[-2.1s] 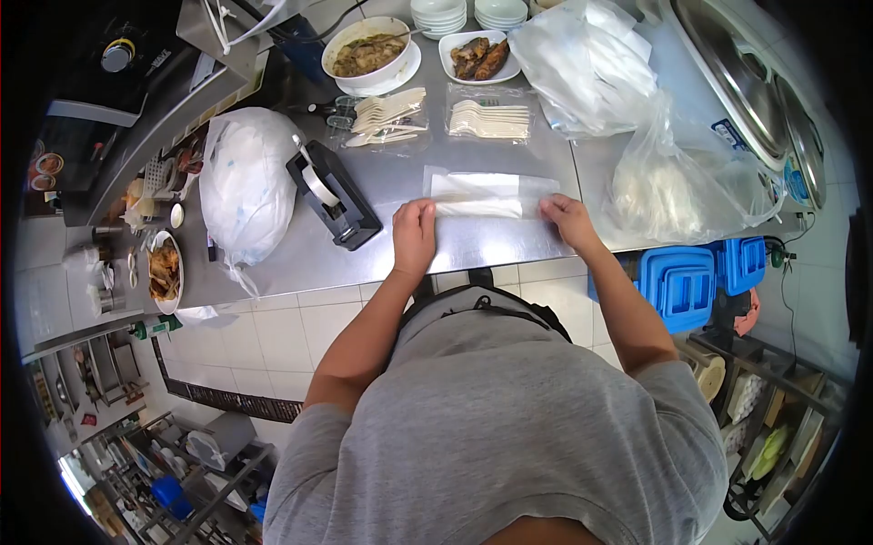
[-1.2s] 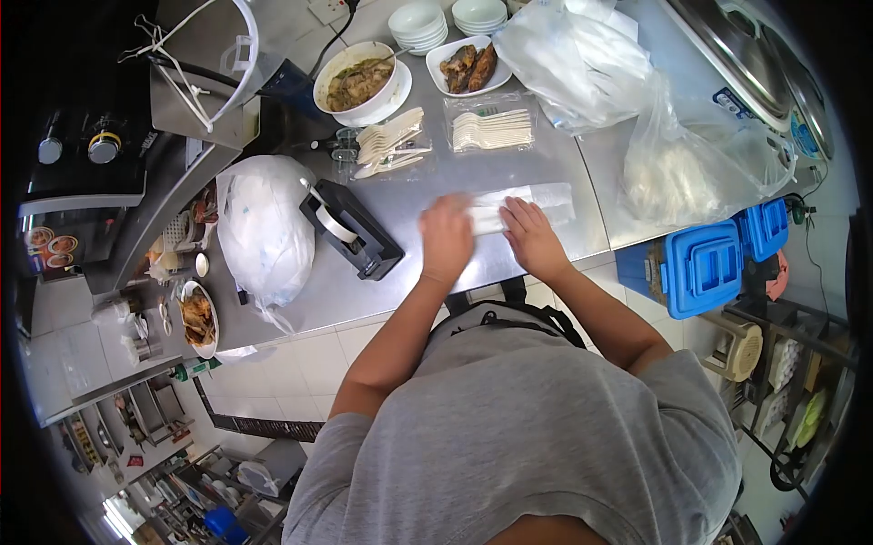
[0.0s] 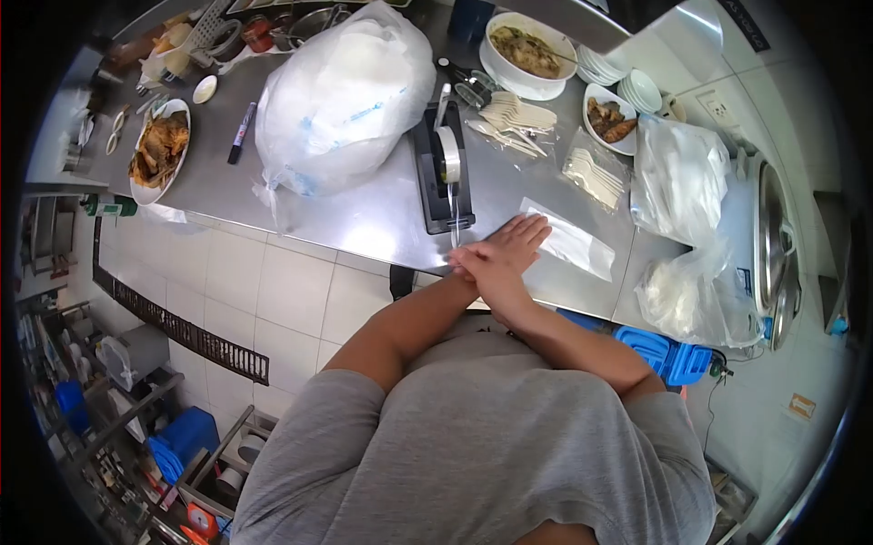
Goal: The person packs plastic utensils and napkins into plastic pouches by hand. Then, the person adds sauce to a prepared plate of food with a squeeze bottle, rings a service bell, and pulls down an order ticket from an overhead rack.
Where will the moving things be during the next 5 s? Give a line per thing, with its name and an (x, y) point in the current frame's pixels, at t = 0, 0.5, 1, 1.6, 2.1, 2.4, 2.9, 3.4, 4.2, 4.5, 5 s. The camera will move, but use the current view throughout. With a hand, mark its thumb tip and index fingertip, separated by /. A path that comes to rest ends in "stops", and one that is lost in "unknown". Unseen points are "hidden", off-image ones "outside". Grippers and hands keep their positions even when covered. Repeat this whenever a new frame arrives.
left hand: (536, 258)/(549, 227) (535, 259)/(548, 226) (535, 257)/(549, 226) (535, 258)/(547, 229) (536, 259)/(547, 227) (534, 259)/(547, 229) (540, 252)/(548, 212) (535, 219)/(532, 196) (543, 211)/(528, 192) (542, 212)/(529, 196) (572, 284)/(588, 250)
right hand: (459, 249)/(457, 249) (459, 233)/(459, 247) (462, 231)/(472, 227) (469, 269)/(468, 283) (461, 254)/(461, 266) (479, 251)/(500, 230) (568, 218)/(565, 222) (574, 220)/(572, 220) (559, 222)/(559, 219) (566, 227)/(578, 226) (590, 235)/(597, 242)

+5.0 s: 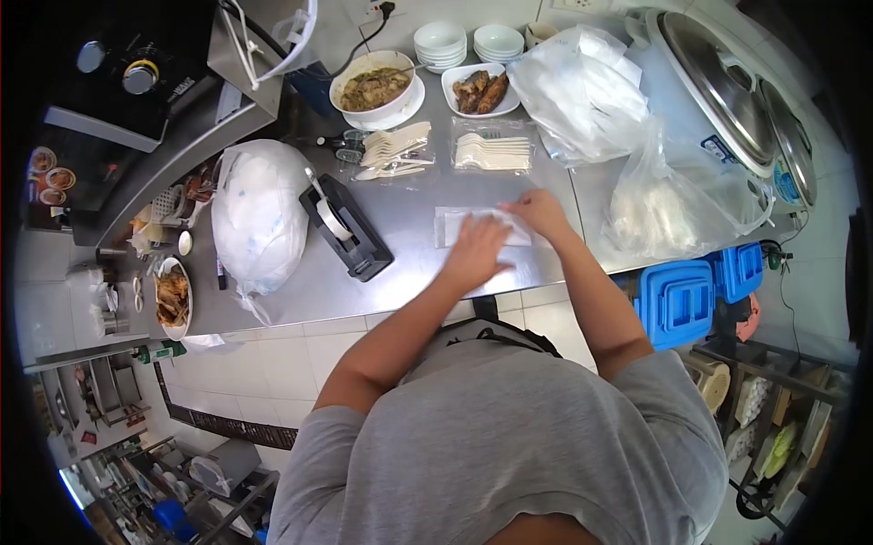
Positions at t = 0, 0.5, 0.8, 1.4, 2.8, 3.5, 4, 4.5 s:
clear plastic pouch with napkin: (483, 225) (447, 213) (450, 234) (392, 220) (252, 259) (276, 238) (288, 242) (381, 224)
left hand: (506, 264)/(503, 225) (445, 229)/(451, 218) (453, 244)/(452, 224) (412, 273)/(412, 236) (236, 275)/(248, 256) (257, 249)/(277, 237) (276, 252)/(302, 237) (349, 241)/(372, 227)
right hand: (507, 208)/(524, 210) (581, 183)/(577, 183) (462, 194)/(442, 176) (431, 274)/(425, 268) (362, 275)/(369, 274) (288, 256)/(266, 240) (295, 244)/(270, 227) (387, 220)/(400, 191)

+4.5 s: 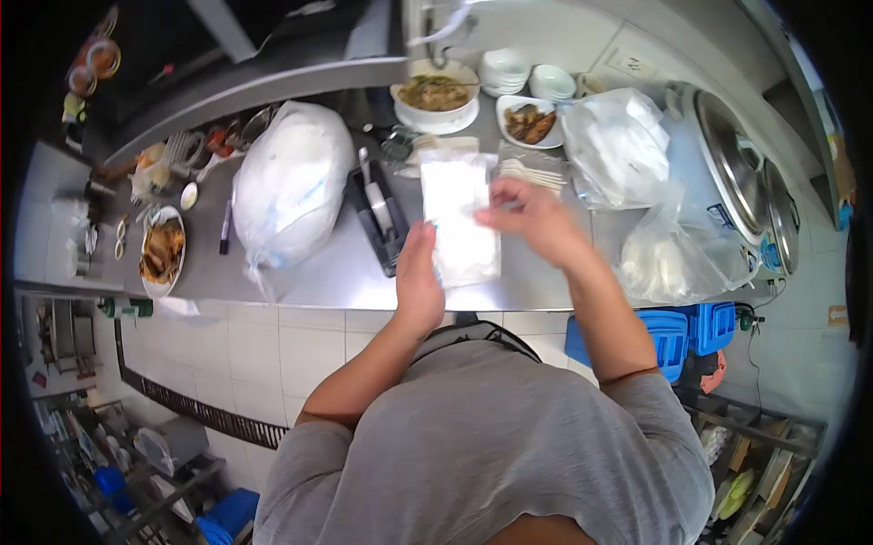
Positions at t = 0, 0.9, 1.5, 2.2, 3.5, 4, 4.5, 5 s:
clear plastic pouch with blue print: hidden hidden hidden (405, 224) (576, 263) (538, 266) (531, 266) (531, 274)
folded white napkin: hidden hidden hidden hidden (507, 247) (477, 255) hidden hidden
left hand: (425, 227)/(441, 221) (493, 246)/(491, 233) (301, 180)/(297, 181) (388, 224)/(385, 180) (503, 257)/(492, 231) (481, 240)/(477, 230) (457, 234)/(448, 230) (461, 234)/(457, 220)
right hand: (474, 216)/(485, 194) (523, 278)/(532, 247) (510, 261)/(522, 238) (502, 217)/(488, 191) (580, 254)/(574, 259) (511, 284)/(505, 271) (507, 280)/(504, 273) (500, 303)/(486, 271)

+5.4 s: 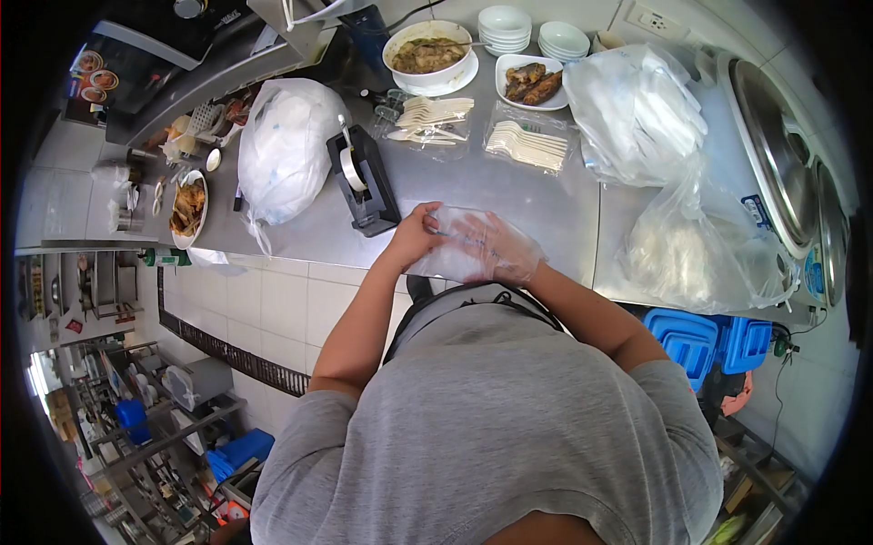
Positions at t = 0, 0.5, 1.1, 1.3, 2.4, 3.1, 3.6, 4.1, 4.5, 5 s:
clear plastic pouch with blue print: (475, 245) (489, 246) (519, 238) (521, 234) (521, 234) (521, 234) (521, 234) (521, 234) (489, 237) (481, 239)
cream plastic spoon: hidden hidden hidden hidden (553, 102) (514, 236) (521, 249) (580, 263) (584, 258) (572, 246)
cream plastic fork: hidden hidden hidden hidden hidden (516, 235) (519, 250) (581, 262) (584, 260) (574, 246)
folded white napkin: hidden (481, 226) (499, 216) (485, 210) stops
left hand: (441, 235)/(437, 209) (474, 258)/(462, 213) (482, 223)/(467, 180) (464, 189)/(454, 164) (458, 95)/(453, 90) (532, 192)/(539, 199) (552, 219)/(562, 223) (575, 251)/(570, 254) (533, 249)/(522, 241) (536, 232)/(530, 229)
right hand: (469, 279)/(455, 239) (500, 283)/(485, 244) (559, 144)/(566, 140) (554, 145)/(561, 145) (580, 107)/(581, 106) (551, 187)/(546, 172) (578, 235)/(574, 218) (631, 271)/(635, 268) (618, 274)/(617, 279) (611, 258)/(612, 265)

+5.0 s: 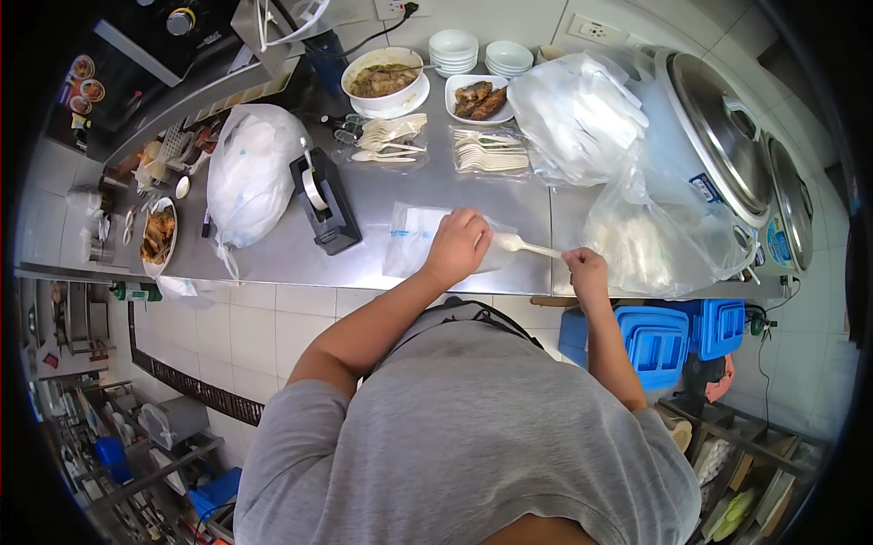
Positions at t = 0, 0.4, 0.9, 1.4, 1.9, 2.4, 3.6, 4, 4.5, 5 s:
clear plastic pouch with blue print: (434, 240) (446, 233) (436, 235) (456, 238) (447, 233) (449, 227) (471, 223) (469, 218) (448, 215) (421, 214)
cream plastic spoon: (527, 247) (514, 239) (440, 235) hidden hidden hidden hidden hidden hidden hidden
cream plastic fork: (528, 247) (516, 239) (440, 235) hidden hidden hidden hidden hidden hidden hidden
folded white napkin: (428, 222) (428, 222) (428, 222) (454, 221) (451, 216) (455, 213) hidden hidden hidden hidden
left hand: (488, 233)/(482, 231) (494, 233)/(491, 229) (489, 242)/(486, 233) (454, 267)/(444, 219) (455, 265)/(444, 211) (448, 264)/(441, 209) (416, 212)/(411, 214) (420, 213)/(416, 204) (418, 247)/(424, 224) (416, 245)/(422, 223)
right hand: (566, 253)/(567, 260) (551, 243)/(554, 247) (494, 242)/(493, 246) (535, 225)/(536, 222) (503, 253)/(516, 247) (471, 254)/(492, 213) (518, 237)/(527, 224) (442, 255)/(457, 222) (356, 218)/(374, 204) (321, 255)/(332, 258)

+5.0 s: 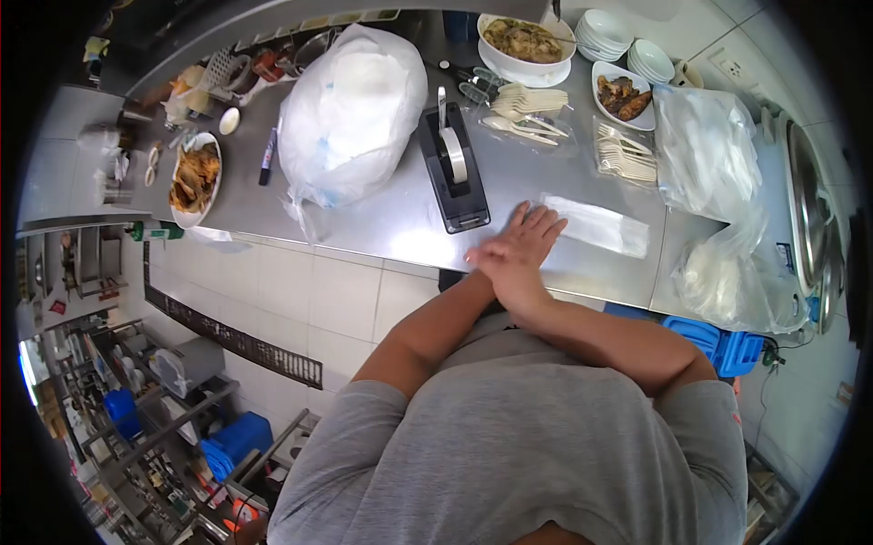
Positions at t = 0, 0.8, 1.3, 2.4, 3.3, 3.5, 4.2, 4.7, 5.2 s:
clear plastic pouch with blue print: (591, 225) (584, 224) (585, 222) (643, 238) (570, 203) (483, 183) (345, 198) (432, 254) (448, 235)
black tape dispenser: (454, 168) (454, 168) (454, 168) (454, 168) (454, 168) (454, 168) (454, 168) (454, 168) (465, 185)
left hand: (550, 241)/(562, 220) (549, 238)/(559, 217) (550, 238)/(560, 218) (582, 254)/(586, 246) (555, 238)/(558, 211) (477, 211)/(480, 187) (335, 218)/(339, 198) (417, 257)/(441, 246) (429, 240)/(454, 229)
right hand: (469, 247)/(475, 249) (576, 202)/(579, 207) (569, 205)/(572, 205) (702, 240)/(679, 175) (572, 238)/(571, 225) (563, 197)/(560, 183) (478, 230)/(471, 229) (484, 257)/(473, 257) (505, 265)/(499, 265)

